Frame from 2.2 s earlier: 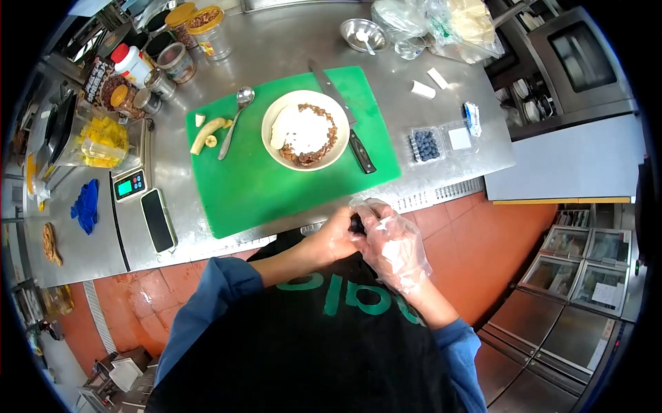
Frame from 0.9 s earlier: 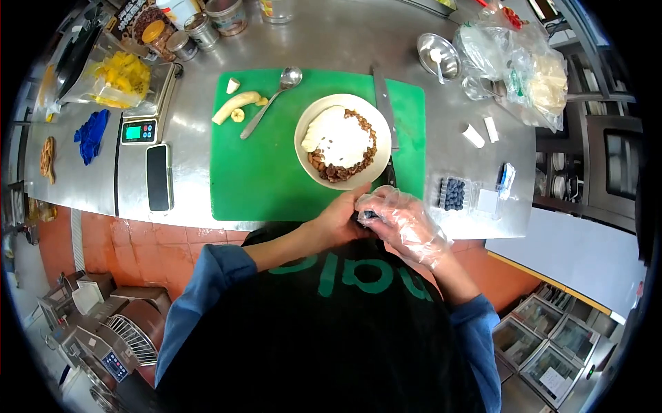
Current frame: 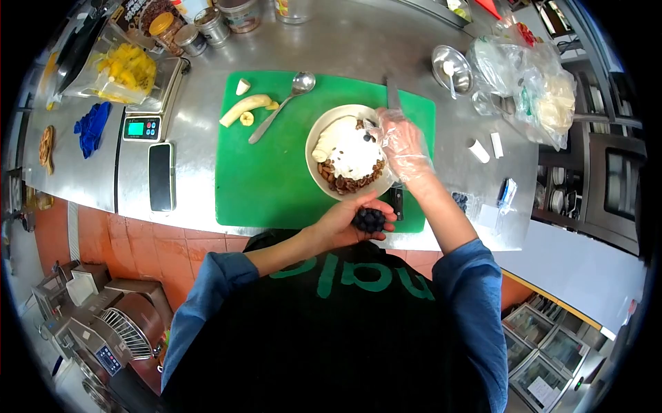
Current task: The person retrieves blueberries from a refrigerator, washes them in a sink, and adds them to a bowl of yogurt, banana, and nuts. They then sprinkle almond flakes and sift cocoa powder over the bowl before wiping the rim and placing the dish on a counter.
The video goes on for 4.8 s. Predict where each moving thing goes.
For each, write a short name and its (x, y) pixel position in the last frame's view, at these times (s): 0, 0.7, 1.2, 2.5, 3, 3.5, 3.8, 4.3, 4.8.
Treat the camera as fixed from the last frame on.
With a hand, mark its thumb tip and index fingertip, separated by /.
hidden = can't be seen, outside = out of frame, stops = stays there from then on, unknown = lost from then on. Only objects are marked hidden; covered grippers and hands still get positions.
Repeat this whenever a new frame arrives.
handful of blueberries: (368, 220) (364, 221) (364, 208) (373, 207) (367, 211) (367, 209) (365, 207) (364, 208) (365, 193)
left hand: (375, 191)/(389, 213) (364, 179)/(392, 189) (361, 172)/(388, 178) (362, 172)/(392, 187) (357, 177)/(387, 193) (358, 177)/(387, 192) (354, 176)/(384, 191) (354, 176)/(384, 191) (349, 164)/(382, 172)
right hand: (374, 130)/(381, 117) (376, 232)/(365, 207) (377, 220)/(366, 202) (408, 164)/(406, 150) (383, 138)/(383, 133) (387, 131)/(378, 119) (379, 122)/(363, 112) (379, 125)/(365, 116) (385, 171)/(376, 148)

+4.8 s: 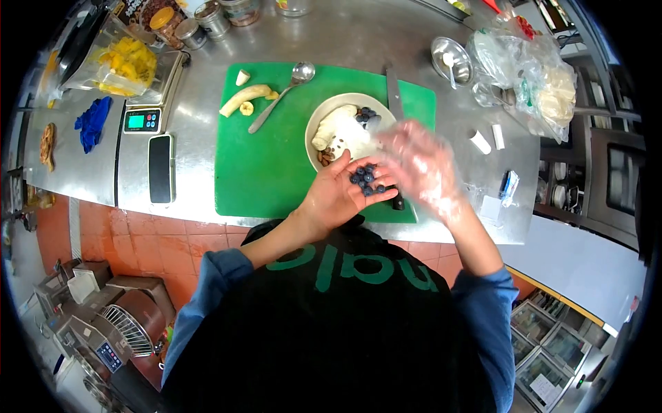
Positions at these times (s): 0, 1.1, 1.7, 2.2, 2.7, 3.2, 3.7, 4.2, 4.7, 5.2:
handful of blueberries: (365, 180) (372, 199) (369, 197) (371, 187) (365, 193) (365, 190) (372, 202) (379, 177) (389, 146) (374, 125)
left hand: (349, 150)/(382, 159) (368, 171)/(392, 188) (364, 166)/(390, 185) (361, 161)/(385, 169) (363, 166)/(389, 181) (359, 161)/(389, 177) (364, 162)/(395, 177) (362, 160)/(381, 172) (360, 157)/(383, 173) (356, 159)/(381, 176)
right hand: (385, 156)/(375, 132) (399, 142)/(395, 129) (398, 128)/(397, 124) (383, 201)/(381, 171) (404, 162)/(402, 146) (407, 143)/(403, 133) (386, 207)/(376, 192) (389, 184)/(385, 162) (400, 151)/(398, 141) (400, 144)/(395, 134)

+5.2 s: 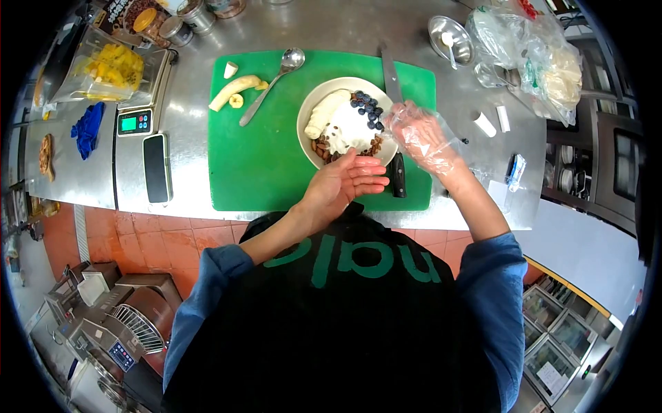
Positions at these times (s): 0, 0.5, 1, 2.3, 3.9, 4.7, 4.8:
single blueberry: hidden hidden hidden (395, 238) hidden (116, 329) hidden
left hand: (351, 147)/(378, 164) (350, 149)/(377, 165) (353, 154)/(378, 172) (381, 199)/(391, 216) (178, 329)/(178, 324) (126, 319)/(125, 312) (114, 309)/(116, 304)
right hand: (398, 129)/(392, 119) (415, 124)/(419, 112) (466, 139)/(471, 135) (457, 192)/(459, 178) (140, 365)/(140, 369) (107, 304)/(107, 297) (93, 295)/(94, 289)

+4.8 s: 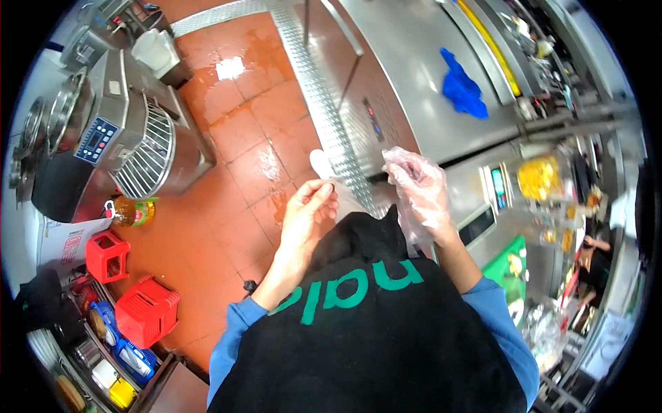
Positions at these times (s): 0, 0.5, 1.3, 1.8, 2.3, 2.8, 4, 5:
chrome faucet handle: hidden hidden hidden (89, 23) (89, 23) (89, 26) (89, 37) hidden
left hand: (327, 186)/(331, 185) (234, 18)/(233, 22) outside outside/(108, 2) (101, 8)/(100, 10) (94, 21)/(91, 23) (83, 38)/(85, 39) (156, 2)/(154, 5)
right hand: (392, 167)/(388, 160) outside outside outside outside outside outside outside

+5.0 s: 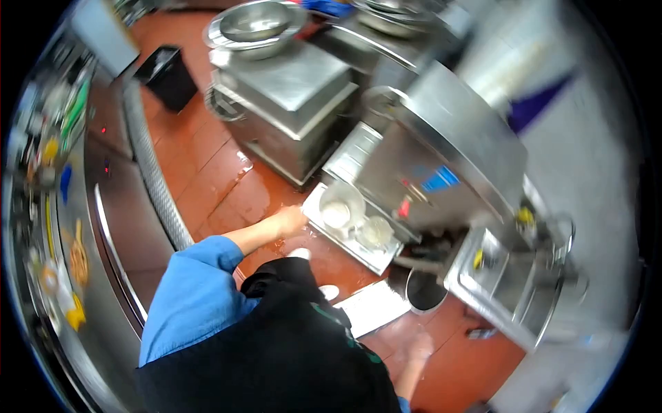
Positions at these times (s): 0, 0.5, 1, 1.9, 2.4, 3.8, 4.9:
left hand: (302, 230)/(303, 223) (128, 175)/(130, 174) (114, 119)/(114, 118) (67, 87)/(66, 87) (70, 92)/(69, 92) (70, 96)/(69, 97) (77, 105)/(79, 107)
right hand: (434, 326)/(431, 319) (226, 181)/(230, 171) (131, 75)/(132, 75) (92, 69)/(92, 69) (75, 75)/(74, 76) (68, 94)/(66, 97) (66, 80)/(64, 83)

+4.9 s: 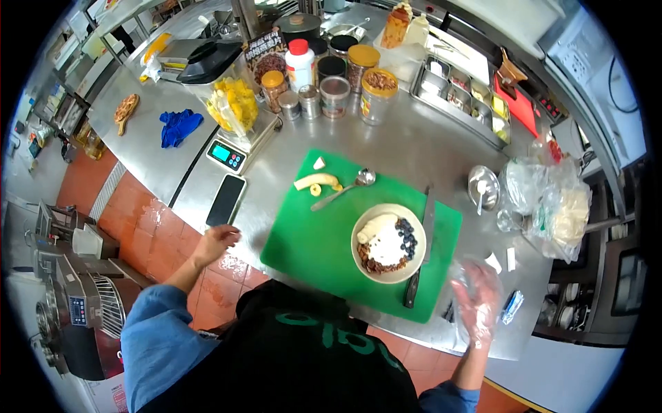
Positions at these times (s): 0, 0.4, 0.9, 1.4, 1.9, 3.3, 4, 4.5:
clear jar of almond flakes: hidden hidden (310, 63) (310, 77) (279, 242) (259, 269) (262, 263) (283, 263)
black jar lid: (317, 46) (309, 44) (304, 42) (304, 36) (295, 209) (235, 240) (271, 178) (271, 178)
left hand: (238, 236)/(238, 234) (230, 237)/(233, 227) (214, 197)/(218, 197) (243, 166)/(264, 150) (237, 237)/(282, 235) (222, 249)/(238, 213) (268, 230)/(296, 239) (272, 230)/(300, 236)
right hand: (458, 286)/(469, 270) (351, 64)/(355, 50) (311, 53)/(323, 35) (320, 55)/(338, 27) (283, 282)/(307, 220) (262, 308)/(263, 236) (265, 287)/(295, 240) (286, 287)/(274, 260)

